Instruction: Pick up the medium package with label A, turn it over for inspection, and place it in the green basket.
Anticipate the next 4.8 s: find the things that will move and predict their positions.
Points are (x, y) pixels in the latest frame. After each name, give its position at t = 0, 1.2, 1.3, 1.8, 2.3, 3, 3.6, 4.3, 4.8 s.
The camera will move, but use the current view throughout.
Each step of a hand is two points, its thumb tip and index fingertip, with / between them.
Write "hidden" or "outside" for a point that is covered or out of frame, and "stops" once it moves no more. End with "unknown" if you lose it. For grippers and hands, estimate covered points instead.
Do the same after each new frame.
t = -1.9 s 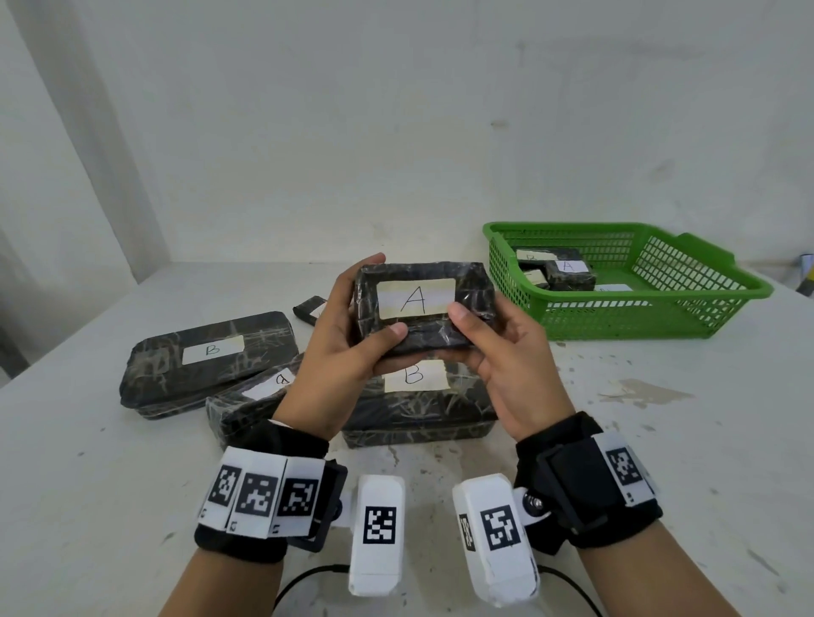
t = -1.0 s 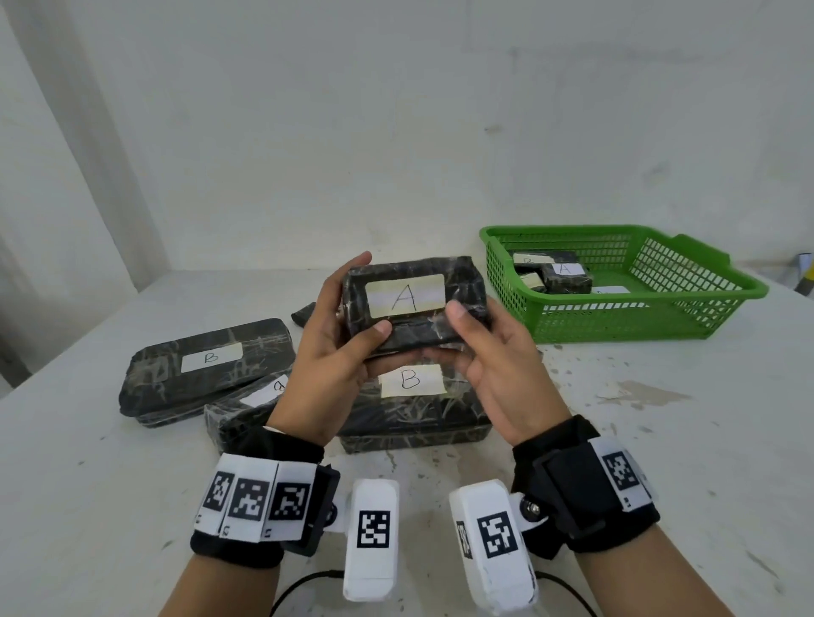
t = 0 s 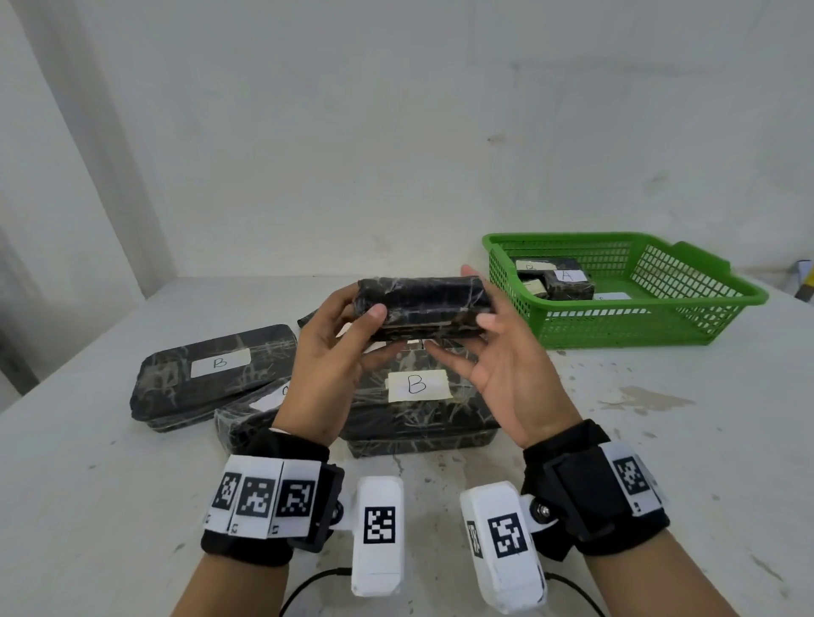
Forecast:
medium black wrapped package labeled A: (424, 309) (442, 324) (437, 328) (434, 332) (433, 334) (436, 334) (445, 325) (419, 317) (427, 335)
left hand: (383, 306)/(382, 293) (406, 300)/(411, 311) (404, 309)/(408, 313) (392, 309)/(394, 320) (400, 312)/(391, 320) (415, 314)/(398, 317) (373, 296)/(393, 296) (382, 311)/(378, 285) (392, 314)/(398, 309)
right hand: (470, 305)/(458, 271) (498, 292)/(473, 306) (493, 294)/(466, 309) (464, 303)/(455, 313) (452, 319)/(458, 310) (436, 330)/(458, 318) (466, 303)/(474, 298) (460, 310)/(464, 274) (482, 300)/(455, 297)

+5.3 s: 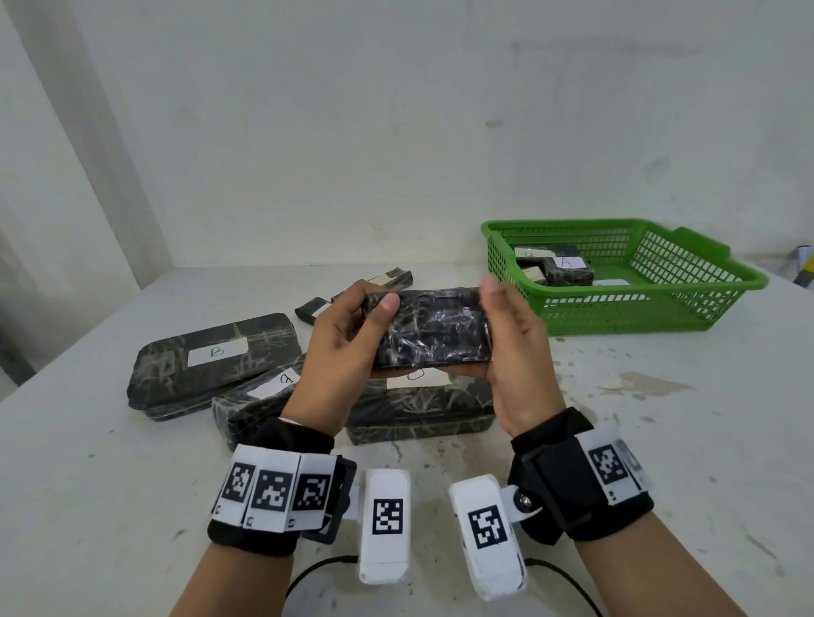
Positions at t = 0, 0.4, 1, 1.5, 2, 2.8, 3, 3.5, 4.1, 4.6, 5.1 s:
medium black wrapped package labeled A: (429, 328) (434, 334) (436, 336) (438, 332) (429, 318) (425, 304) (426, 303) (414, 305) (427, 311) (426, 312) (438, 320)
left hand: (394, 297)/(405, 310) (396, 290)/(397, 318) (411, 297)/(412, 314) (425, 316)/(415, 308) (415, 324)/(402, 292) (398, 327)/(400, 270) (398, 328)/(397, 269) (378, 295)/(393, 285) (389, 299)/(403, 296) (387, 298)/(403, 295) (407, 312)/(413, 300)
right hand: (488, 279)/(457, 298) (500, 261)/(469, 317) (456, 286)/(458, 309) (434, 310)/(457, 292) (438, 324)/(452, 292) (456, 315)/(461, 258) (472, 292)/(465, 253) (459, 305)/(474, 243) (482, 286)/(449, 282) (484, 280)/(451, 287) (470, 286)/(457, 293)

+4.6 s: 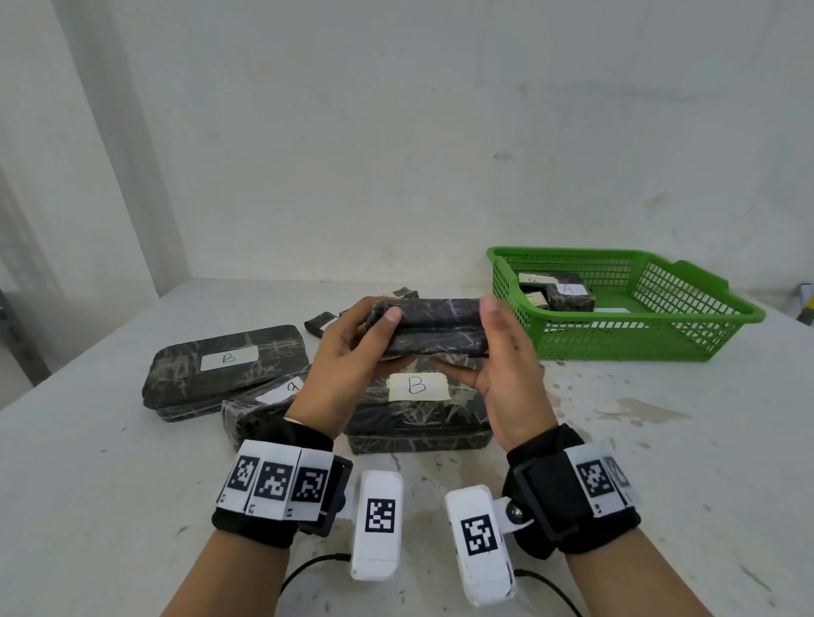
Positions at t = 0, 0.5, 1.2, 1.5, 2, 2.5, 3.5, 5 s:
medium black wrapped package labeled A: (429, 327) (440, 335) (441, 323) (436, 321) (439, 323) (442, 330) (435, 342) (446, 336)
left hand: (393, 312)/(408, 311) (411, 326)/(417, 315) (432, 335)/(417, 308) (427, 328)/(412, 310) (409, 311)/(413, 311) (408, 308)/(415, 315) (419, 327)/(406, 337) (429, 336)/(422, 302)
right hand: (484, 299)/(454, 305) (471, 304)/(459, 311) (453, 316)/(463, 301) (449, 326)/(460, 298) (454, 314)/(467, 297) (474, 306)/(470, 318) (443, 318)/(470, 340) (484, 306)/(443, 302)

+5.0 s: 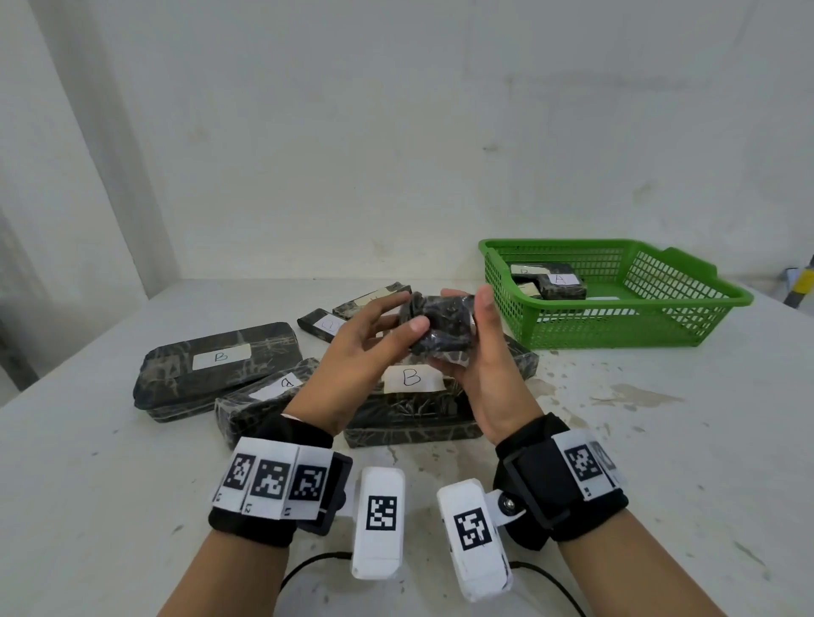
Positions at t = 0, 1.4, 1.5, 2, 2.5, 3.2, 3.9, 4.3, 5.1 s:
medium black wrapped package labeled A: (439, 326) (439, 317) (438, 319) (436, 320) (423, 333) (418, 320) (424, 303) (414, 296) (443, 324)
left hand: (422, 325)/(414, 293) (418, 321)/(413, 293) (419, 321)/(414, 293) (417, 322)/(410, 300) (417, 320)/(404, 310) (412, 324)/(399, 286) (392, 297)/(405, 286) (393, 304)/(386, 286) (414, 320)/(410, 301)
right hand: (475, 292)/(435, 292) (444, 299)/(446, 306) (450, 292)/(427, 297) (455, 296)/(430, 305) (442, 293)/(426, 313) (446, 306)/(433, 299) (435, 324)/(447, 283) (439, 322)/(435, 272) (472, 280)/(428, 298)

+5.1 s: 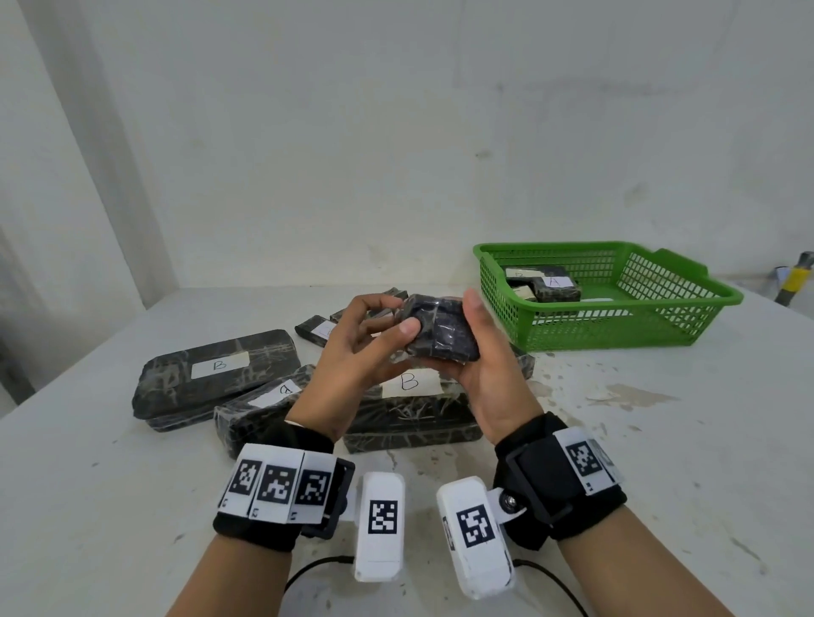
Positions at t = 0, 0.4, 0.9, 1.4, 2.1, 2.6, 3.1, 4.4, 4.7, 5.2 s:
medium black wrapped package labeled A: (439, 328) (432, 334) (432, 323) (428, 320) (438, 327) (435, 331) (421, 315) (611, 230) (617, 228) (599, 273)
left hand: (410, 325)/(406, 306) (407, 310)/(391, 324) (407, 324)/(397, 313) (406, 324)/(394, 312) (422, 332)/(410, 317) (414, 325)/(407, 304) (380, 304)/(389, 307) (522, 275)/(497, 270) (508, 290)/(483, 284) (503, 298)/(512, 285)
right hand: (467, 284)/(424, 303) (451, 298)/(415, 308) (445, 305)/(419, 301) (425, 322)/(419, 303) (460, 284)/(425, 304) (437, 314)/(424, 308) (446, 311)/(434, 292) (632, 229)/(643, 224) (630, 223)/(641, 227) (614, 260)/(637, 263)

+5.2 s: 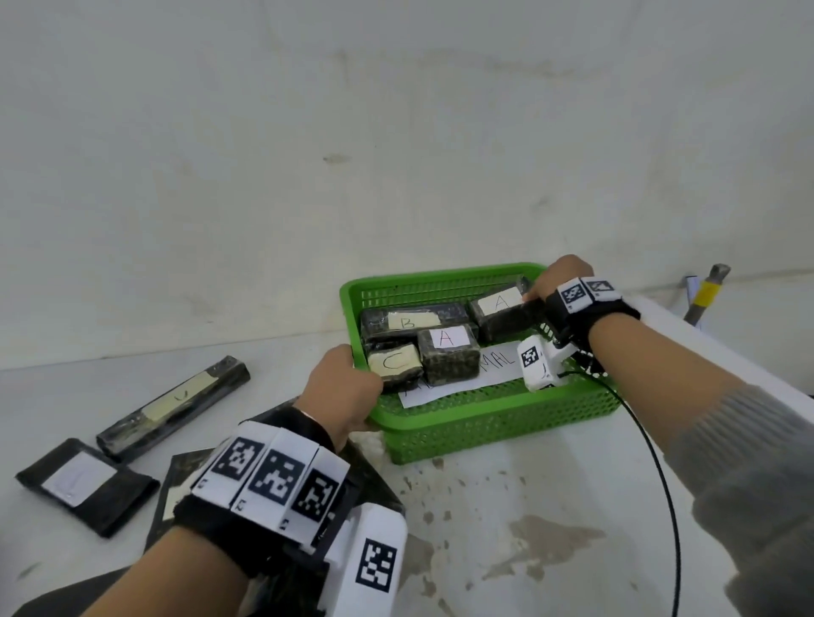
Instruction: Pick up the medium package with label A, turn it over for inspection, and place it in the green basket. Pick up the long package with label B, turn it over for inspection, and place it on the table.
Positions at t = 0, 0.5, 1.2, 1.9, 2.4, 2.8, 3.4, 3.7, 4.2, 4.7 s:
long black wrapped package with red B label: (333, 468) (333, 468) (333, 468) (333, 468) (301, 440) (173, 513) (184, 564) (193, 575) (185, 590) (181, 597)
left hand: (368, 384)/(380, 365) (373, 384)/(381, 365) (377, 384)/(372, 366) (89, 599)/(98, 599) outside/(36, 607) outside outside outside/(10, 591) outside/(21, 569) outside
right hand: (522, 290)/(547, 296) (529, 324)/(533, 316) (534, 266)/(532, 263) (333, 508)/(397, 496) (317, 523)/(371, 445) outside/(273, 477) (275, 592)/(277, 496) (296, 591)/(276, 501) outside/(250, 520) outside/(272, 514)

